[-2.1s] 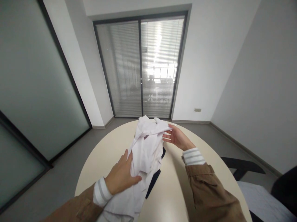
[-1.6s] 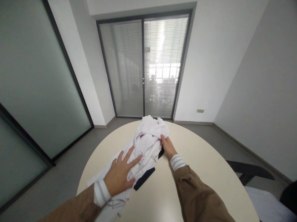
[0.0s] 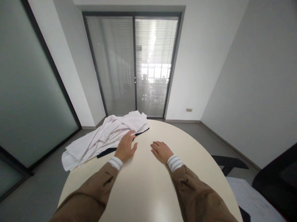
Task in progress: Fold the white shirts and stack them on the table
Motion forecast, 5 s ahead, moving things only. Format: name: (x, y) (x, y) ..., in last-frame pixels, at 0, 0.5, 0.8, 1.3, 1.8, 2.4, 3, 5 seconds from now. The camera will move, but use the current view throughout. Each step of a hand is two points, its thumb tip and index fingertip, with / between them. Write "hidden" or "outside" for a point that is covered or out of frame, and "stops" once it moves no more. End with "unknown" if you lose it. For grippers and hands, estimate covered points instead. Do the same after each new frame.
white button-up shirt: hidden hidden hidden hidden (115, 130) (118, 132) (119, 144) (132, 156)
left hand: (137, 144)/(137, 137) (148, 152)/(149, 145) unknown
right hand: (152, 150)/(150, 146) (156, 152)/(156, 144) unknown

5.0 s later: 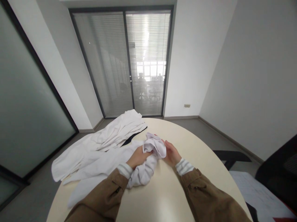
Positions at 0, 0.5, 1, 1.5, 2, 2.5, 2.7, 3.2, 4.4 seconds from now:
white button-up shirt: (128, 160) (140, 158) (149, 166) (152, 160) (152, 156) (149, 155) (150, 154) (149, 148) (151, 152)
right hand: (165, 139)/(153, 137) (159, 148)/(154, 148) (169, 144)/(164, 147) (173, 136)/(173, 131) (174, 138)/(174, 134) (160, 175)/(156, 157) (166, 160)/(164, 151) (172, 146)/(171, 143) (161, 150)/(163, 141)

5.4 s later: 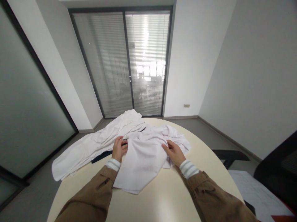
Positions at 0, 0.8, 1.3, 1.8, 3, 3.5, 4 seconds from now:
white button-up shirt: (148, 154) (151, 146) (152, 145) (153, 144) (156, 151) (155, 172) (154, 175)
left hand: (124, 138)/(124, 136) (127, 142)/(128, 142) (143, 160)/(142, 150) (135, 146)/(135, 153) (138, 148)/(137, 157) (145, 192)/(136, 193) outside/(163, 178)
right hand: (163, 145)/(161, 145) (174, 139)/(175, 132) (164, 152)/(163, 138) (165, 148)/(166, 150) (173, 139)/(169, 139) (169, 162)/(173, 168) (169, 169)/(166, 151)

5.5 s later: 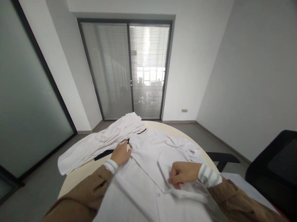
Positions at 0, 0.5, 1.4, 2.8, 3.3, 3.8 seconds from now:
left hand: (129, 149)/(127, 141) (129, 147)/(132, 141) (128, 145)/(129, 146) (129, 152)/(130, 144) (128, 152)/(133, 141) (132, 159)/(138, 150)
right hand: (169, 181)/(182, 186) (164, 156)/(166, 148) (162, 176)/(158, 154) (180, 166)/(178, 158) (175, 172)/(172, 157) (161, 156)/(166, 147)

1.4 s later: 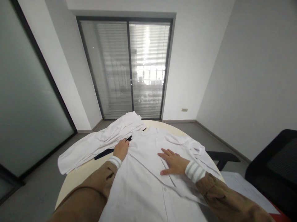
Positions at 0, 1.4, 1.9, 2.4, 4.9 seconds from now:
white button-up shirt: (155, 176) (157, 175) (157, 175) (157, 174) (158, 161)
left hand: (128, 144)/(129, 145) (129, 151)/(130, 143) (128, 152)/(133, 141) (132, 158)/(138, 149) (129, 145)/(129, 147)
right hand: (162, 176)/(158, 154) (180, 165)/(178, 158) (175, 171)/(172, 157) (161, 156)/(166, 146) (140, 129)/(139, 126)

